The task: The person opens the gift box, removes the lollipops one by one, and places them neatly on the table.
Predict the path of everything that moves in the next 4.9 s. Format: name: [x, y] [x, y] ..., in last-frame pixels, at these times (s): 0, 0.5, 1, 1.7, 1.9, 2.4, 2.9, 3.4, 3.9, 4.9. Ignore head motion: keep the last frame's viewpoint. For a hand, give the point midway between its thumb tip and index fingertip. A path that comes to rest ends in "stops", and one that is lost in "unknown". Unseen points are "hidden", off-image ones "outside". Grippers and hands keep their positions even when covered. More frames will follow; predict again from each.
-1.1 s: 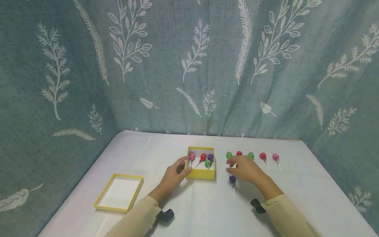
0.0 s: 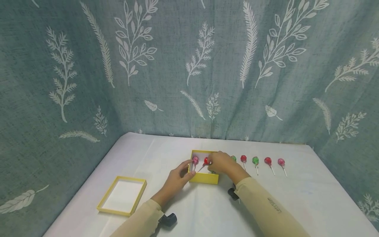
green lollipop: hidden hidden hidden [209, 161] [209, 159] [212, 156] [220, 154] [228, 155] [235, 159] [249, 165]
right hand: [203, 167] [206, 168] [205, 168] [204, 161] [204, 159] [206, 153] [214, 150] [221, 153] [228, 155] [242, 162]

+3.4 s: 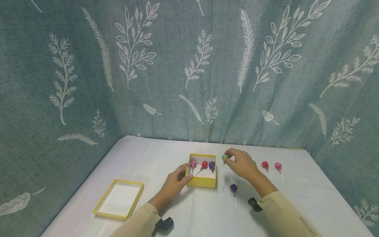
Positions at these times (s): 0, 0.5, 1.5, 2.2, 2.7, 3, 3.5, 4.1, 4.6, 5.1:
green lollipop: [225, 159] [233, 162] [247, 169] [246, 182] [246, 186] [246, 188] stops
right hand: [218, 156] [226, 159] [240, 165] [239, 178] [240, 182] [239, 185] [239, 186] [240, 187] [240, 185] [230, 173]

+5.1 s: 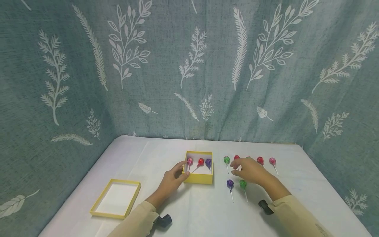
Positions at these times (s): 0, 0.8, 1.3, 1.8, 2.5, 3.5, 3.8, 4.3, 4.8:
purple lollipop: [208, 163] [208, 163] hidden hidden hidden [205, 157] [209, 155] [220, 156] [234, 161]
right hand: [225, 170] [202, 158] [199, 160] [200, 163] [201, 167] [198, 156] [201, 154] [212, 154] [226, 159]

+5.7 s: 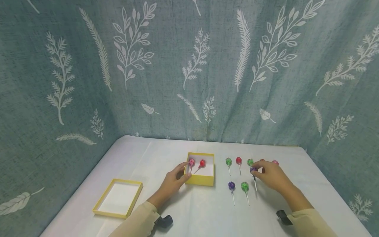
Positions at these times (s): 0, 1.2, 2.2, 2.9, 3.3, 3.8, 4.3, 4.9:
purple lollipop: [253, 172] [258, 185] [257, 186] [254, 186] [258, 186] stops
right hand: [246, 170] [250, 182] [249, 184] [247, 185] [251, 186] [251, 185] [252, 186] [248, 180]

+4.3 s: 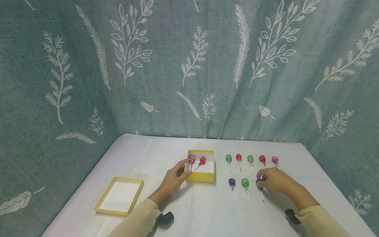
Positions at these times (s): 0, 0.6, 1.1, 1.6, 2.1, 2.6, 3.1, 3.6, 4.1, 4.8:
right hand: [251, 182] [248, 177] [234, 169] [218, 163] [206, 159] [197, 160] [193, 160] stops

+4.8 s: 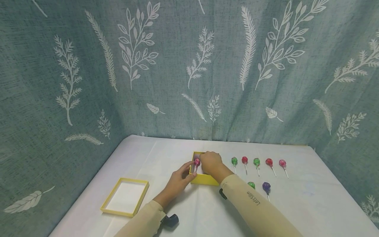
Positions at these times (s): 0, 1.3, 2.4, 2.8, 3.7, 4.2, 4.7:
red lollipop: hidden [208, 157] [218, 156] [225, 156] [242, 160] [253, 164] [263, 167]
right hand: [198, 164] [201, 157] [212, 155] [217, 156] [233, 160] [245, 164] [254, 167]

